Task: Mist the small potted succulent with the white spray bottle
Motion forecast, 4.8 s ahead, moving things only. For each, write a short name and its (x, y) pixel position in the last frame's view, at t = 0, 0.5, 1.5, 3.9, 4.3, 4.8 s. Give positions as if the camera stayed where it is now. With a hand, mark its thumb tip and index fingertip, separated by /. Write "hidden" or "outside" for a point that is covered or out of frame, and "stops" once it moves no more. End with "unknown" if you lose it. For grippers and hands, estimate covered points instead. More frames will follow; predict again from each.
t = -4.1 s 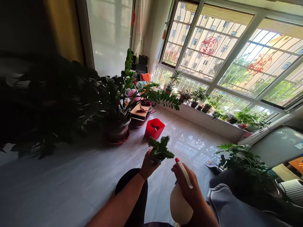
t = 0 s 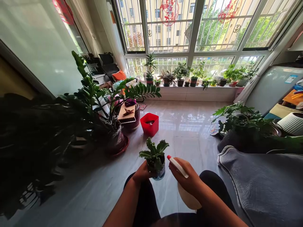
small potted succulent: (156, 160) (156, 159) (157, 168) (157, 148) stops
white spray bottle with red nozzle: (187, 187) (189, 190) (208, 172) (185, 175) (184, 173) (179, 180)
left hand: (160, 174)/(162, 157) (160, 173)/(162, 159) (157, 186)/(162, 171) (158, 158)/(148, 149) stops
right hand: (170, 165)/(174, 172) (170, 163)/(175, 171) (181, 163)/(187, 166) (161, 150)/(166, 154) (160, 150)/(166, 155) (155, 159)/(163, 163)

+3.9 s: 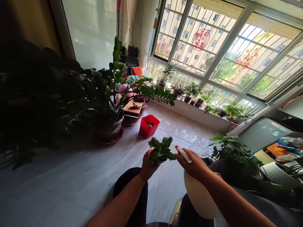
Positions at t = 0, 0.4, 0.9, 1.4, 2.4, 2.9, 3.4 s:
white spray bottle with red nozzle: (196, 184) (194, 181) (193, 186) (196, 191) (196, 190) (196, 190) (197, 194)
right hand: (176, 154)/(178, 159) (174, 154)/(178, 161) (172, 160)/(177, 167) (175, 164)/(177, 169) unknown

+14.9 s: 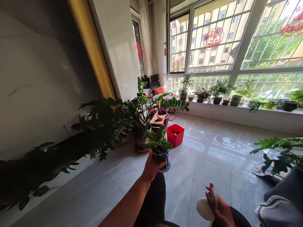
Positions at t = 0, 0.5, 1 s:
small potted succulent: (160, 149) (165, 152) (168, 153)
white spray bottle with red nozzle: (208, 205) (194, 192) (178, 187)
right hand: (208, 192)/(206, 187) (193, 178)/(190, 176) (172, 167)/(170, 168)

